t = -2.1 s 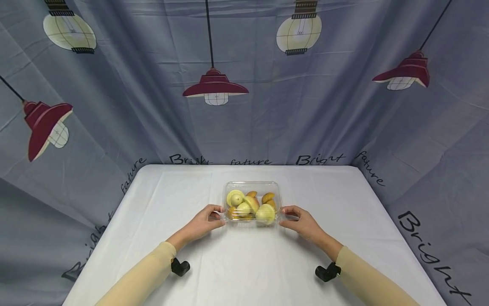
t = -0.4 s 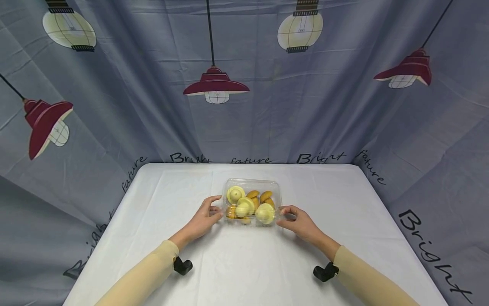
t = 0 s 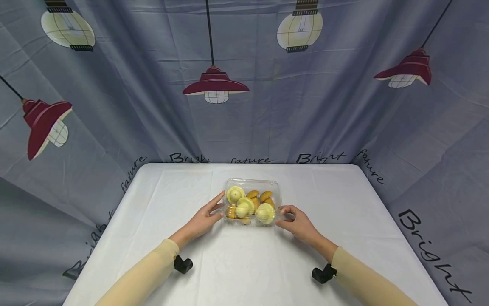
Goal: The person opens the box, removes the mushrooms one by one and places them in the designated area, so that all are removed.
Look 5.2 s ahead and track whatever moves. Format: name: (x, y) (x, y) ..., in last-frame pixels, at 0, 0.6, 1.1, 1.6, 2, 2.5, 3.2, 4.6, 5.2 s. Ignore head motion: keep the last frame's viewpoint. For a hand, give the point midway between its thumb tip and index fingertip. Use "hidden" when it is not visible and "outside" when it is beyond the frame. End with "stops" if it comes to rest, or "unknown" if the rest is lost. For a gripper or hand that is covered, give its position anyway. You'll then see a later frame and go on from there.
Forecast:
right hand: (284, 220) (283, 219) (283, 220) (284, 217) (288, 213) (287, 202) (288, 201) (288, 193) (287, 188)

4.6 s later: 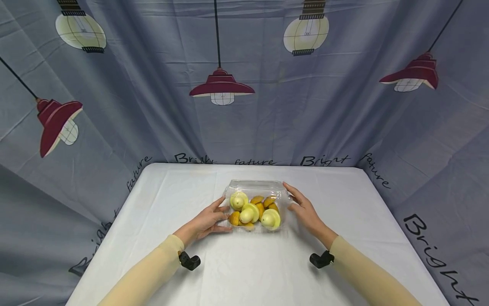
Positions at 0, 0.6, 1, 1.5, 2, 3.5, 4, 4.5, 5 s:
right hand: (291, 195) (291, 190) (293, 185) (292, 179) stops

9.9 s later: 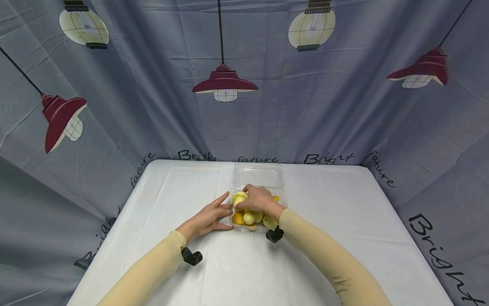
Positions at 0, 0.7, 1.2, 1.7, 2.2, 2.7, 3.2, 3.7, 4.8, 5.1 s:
pale yellow mushroom with red-topped cap: (241, 200) (240, 199) (240, 198) (240, 200) (240, 196) (250, 185) (265, 179) (284, 175) (308, 180) (309, 182)
right hand: (244, 200) (242, 199) (242, 198) (243, 200) (244, 194) (254, 181) (269, 175) (288, 172) (314, 177) (314, 179)

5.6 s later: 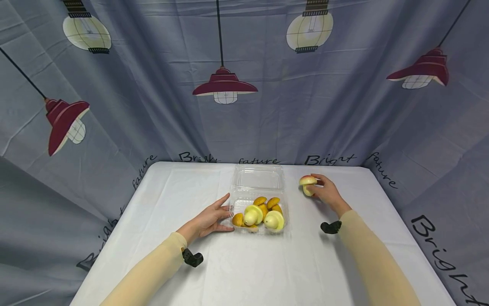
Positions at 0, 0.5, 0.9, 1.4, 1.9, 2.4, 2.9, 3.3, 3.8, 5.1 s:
right hand: (314, 181) (314, 181) (313, 181) (315, 182) (316, 183) (320, 182) (323, 177) (320, 174) (294, 180) (259, 206)

